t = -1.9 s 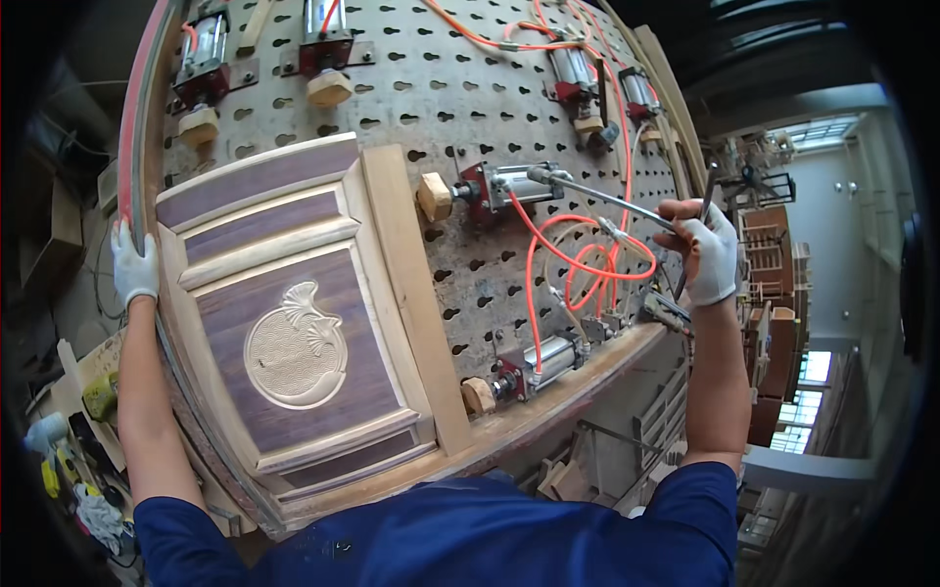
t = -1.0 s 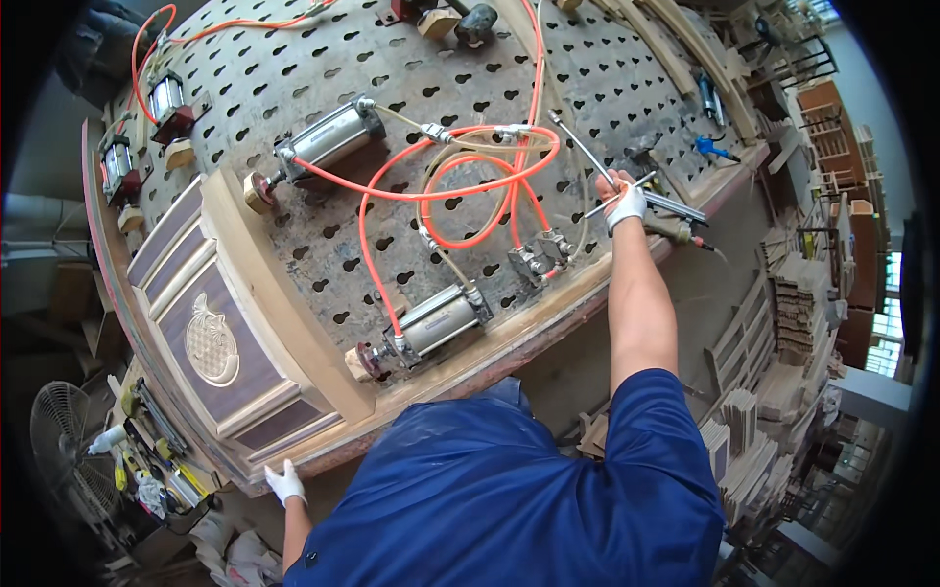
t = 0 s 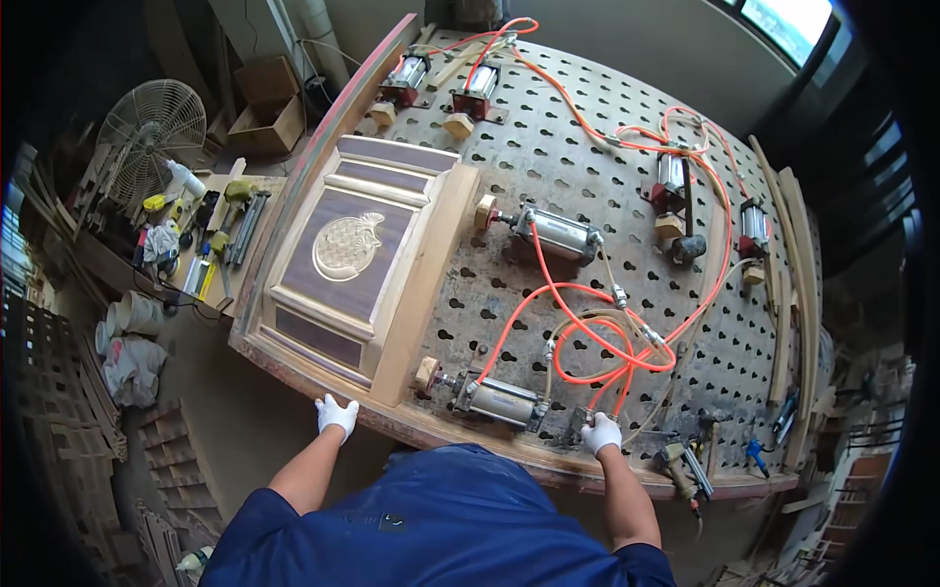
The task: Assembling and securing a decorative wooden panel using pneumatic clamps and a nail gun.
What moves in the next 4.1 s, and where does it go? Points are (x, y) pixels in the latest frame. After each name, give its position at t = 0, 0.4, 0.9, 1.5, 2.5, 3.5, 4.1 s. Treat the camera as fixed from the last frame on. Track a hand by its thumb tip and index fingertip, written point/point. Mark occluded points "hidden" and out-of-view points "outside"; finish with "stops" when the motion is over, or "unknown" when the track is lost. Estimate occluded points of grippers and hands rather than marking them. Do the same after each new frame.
air valve with clear hose loop: (504, 41) (504, 41) (504, 41) (504, 41) (504, 41) (473, 55) (458, 54)
left hand: (353, 405)/(327, 395) (357, 408)/(331, 399) (358, 407)/(331, 399) (357, 407)/(329, 398) (311, 216)/(298, 196) (319, 168)/(304, 156) (319, 169)/(306, 155)
right hand: (588, 428)/(594, 431) (594, 430)/(599, 435) (591, 431)/(596, 436) (587, 433)/(590, 432) (495, 289)/(499, 289) (467, 62)/(468, 61) (454, 67)/(458, 64)

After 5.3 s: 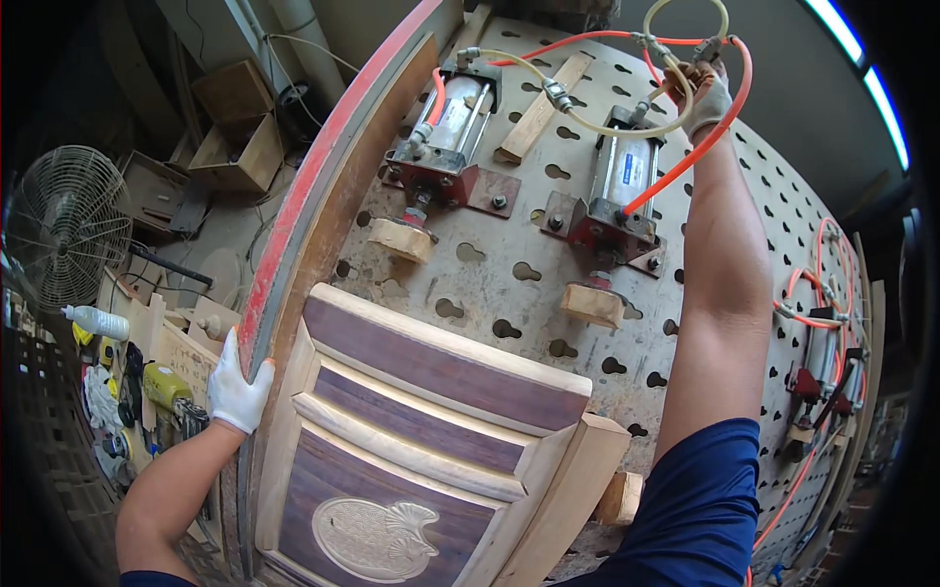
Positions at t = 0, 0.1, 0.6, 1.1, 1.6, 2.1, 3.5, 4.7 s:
air valve with clear hose loop: (705, 51) (701, 48) (701, 49) (675, 36) (641, 34) (617, 50) hidden hidden
left hand: (262, 367)/(232, 330) (264, 368)/(234, 330) (266, 367)/(235, 328) (267, 368)/(235, 330) (269, 367)/(238, 329) (269, 365)/(239, 327) (284, 388)/(250, 348) outside
right hand: (696, 63)/(688, 58) (703, 58)/(696, 49) (718, 58)/(705, 55) (692, 40)/(680, 37) (661, 37)/(649, 26) (638, 52)/(619, 36) outside (719, 539)/(722, 531)

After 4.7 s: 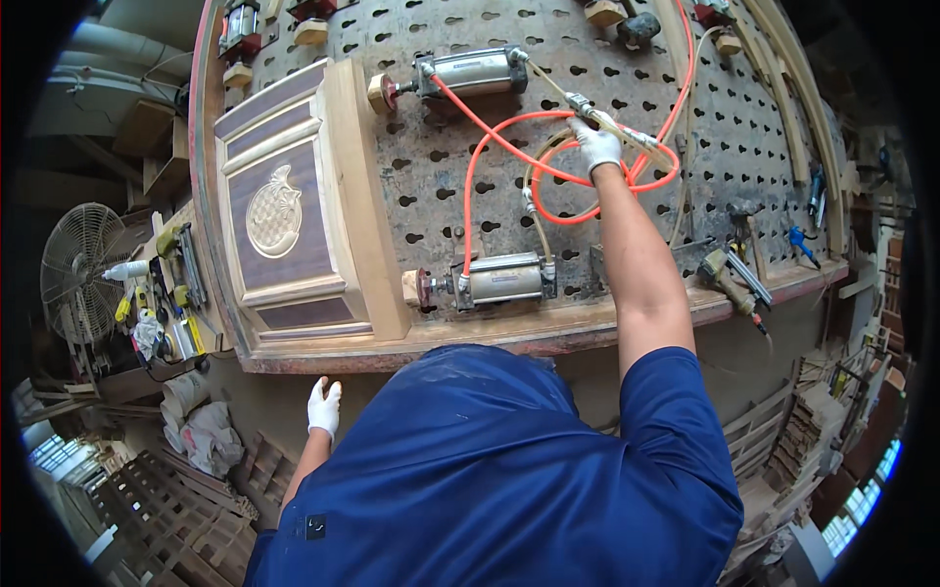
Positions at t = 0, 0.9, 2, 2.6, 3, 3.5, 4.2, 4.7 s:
left hand: (336, 386)/(325, 380) (334, 380)/(329, 375) (351, 360)/(339, 367) (364, 357)/(347, 370) stops
right hand: (572, 121)/(574, 115) (589, 112)/(595, 118) (622, 271)/(628, 271) (627, 263)/(632, 262) (649, 254)/(656, 258) (656, 254)/(662, 259) (627, 258)/(624, 257) (629, 257)/(625, 257)

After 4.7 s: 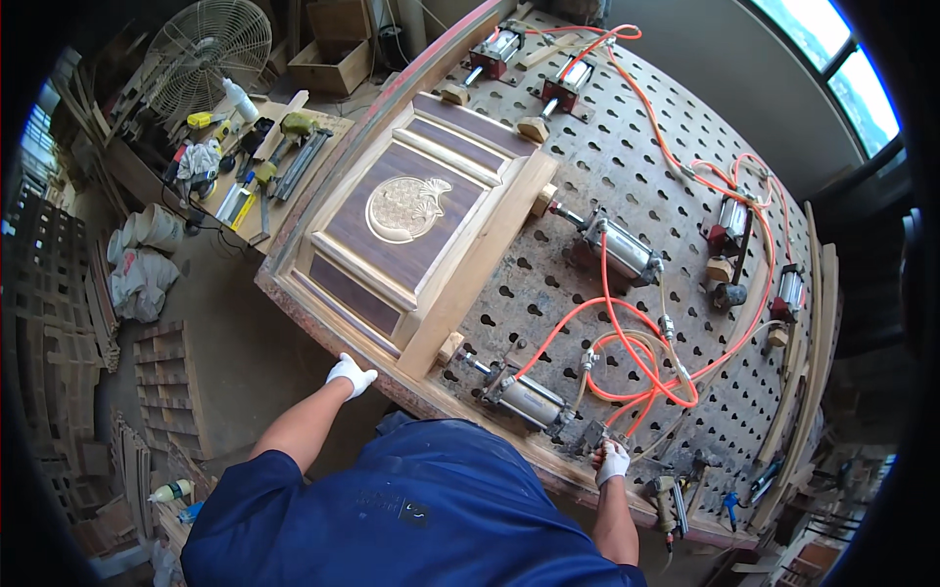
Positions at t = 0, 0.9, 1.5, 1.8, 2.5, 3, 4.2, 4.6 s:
wooden-handled steel hammer: (700, 479) (700, 479) (700, 479) (700, 479) (693, 481) (724, 463) (542, 266) (544, 273)
left hand: (372, 374)/(341, 359) (359, 362)/(334, 354) (366, 391)/(348, 372) (367, 386)/(341, 368) (361, 369)/(335, 355) (373, 339)/(353, 323) (350, 165)/(346, 145) (359, 154)/(349, 137)
right hand: (611, 445)/(609, 444) (594, 441)/(593, 438) (663, 468)/(664, 460) (690, 490)/(689, 481) (687, 492)/(695, 488) (707, 463)/(711, 463) (553, 283)/(552, 288) (554, 298)/(554, 302)

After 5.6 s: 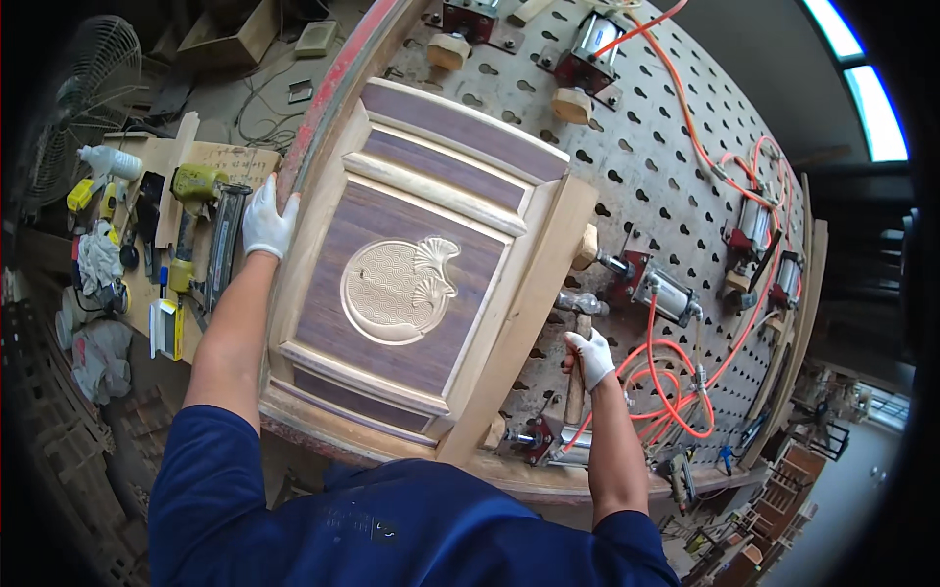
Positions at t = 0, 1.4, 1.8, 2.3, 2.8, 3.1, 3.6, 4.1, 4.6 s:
wooden-handled steel hammer: (582, 333) (591, 347) (564, 426) (520, 446) (563, 362) (552, 356) (544, 378) (562, 360) (522, 425)
short wooden strip: (530, 10) (530, 10) (530, 10) (530, 10) (530, 10) (530, 10) (565, 10) (342, 247) (316, 257)
left hand: (297, 197)/(275, 176) (320, 187)/(298, 171) (234, 147)/(224, 135) (288, 237)/(282, 205) (378, 187)/(382, 150) (506, 72)/(504, 46) (542, 38)/(531, 29) (357, 328)/(355, 322) (320, 284)/(327, 309)
right hand: (588, 345)/(589, 348) (579, 356)/(582, 349) (556, 430)/(560, 425) (507, 453)/(520, 442) (554, 377)/(567, 364) (541, 363)/(554, 369) (529, 378)/(542, 384) (538, 372)/(550, 376) (509, 419)/(520, 424)

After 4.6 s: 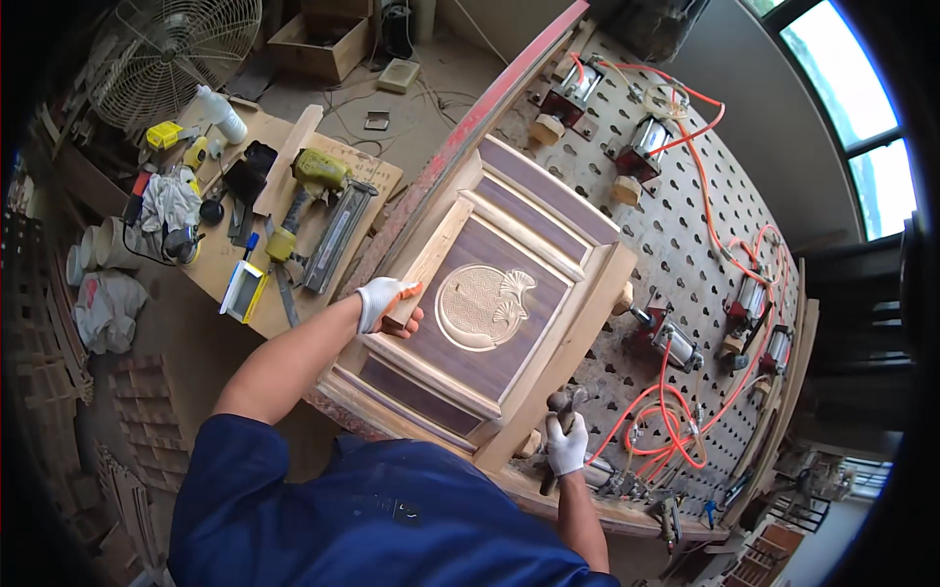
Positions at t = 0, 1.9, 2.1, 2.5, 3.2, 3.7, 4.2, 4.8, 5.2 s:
wooden-handled steel hammer: (562, 424) (626, 405) (615, 361) (626, 397) (612, 373) (617, 382) stops
short wooden strip: (430, 260) (420, 302) (407, 321) (411, 263) (408, 187) (419, 223) (475, 397) (436, 416) (433, 414)
left hand: (419, 284)/(419, 307) (362, 352)/(364, 344) (358, 375)/(360, 364) (361, 328)/(363, 316) (385, 231)/(383, 230) (387, 251)/(385, 251) (423, 428)/(421, 423) (384, 449)/(381, 441) (386, 447)/(385, 439)
right hand: (553, 418)/(559, 425) (615, 400)/(609, 405) (598, 360)/(594, 364) (601, 387)/(600, 388) (601, 372)/(609, 372) (619, 486)/(625, 490) (617, 443)/(624, 436) (658, 480)/(663, 485) (652, 460)/(665, 458)

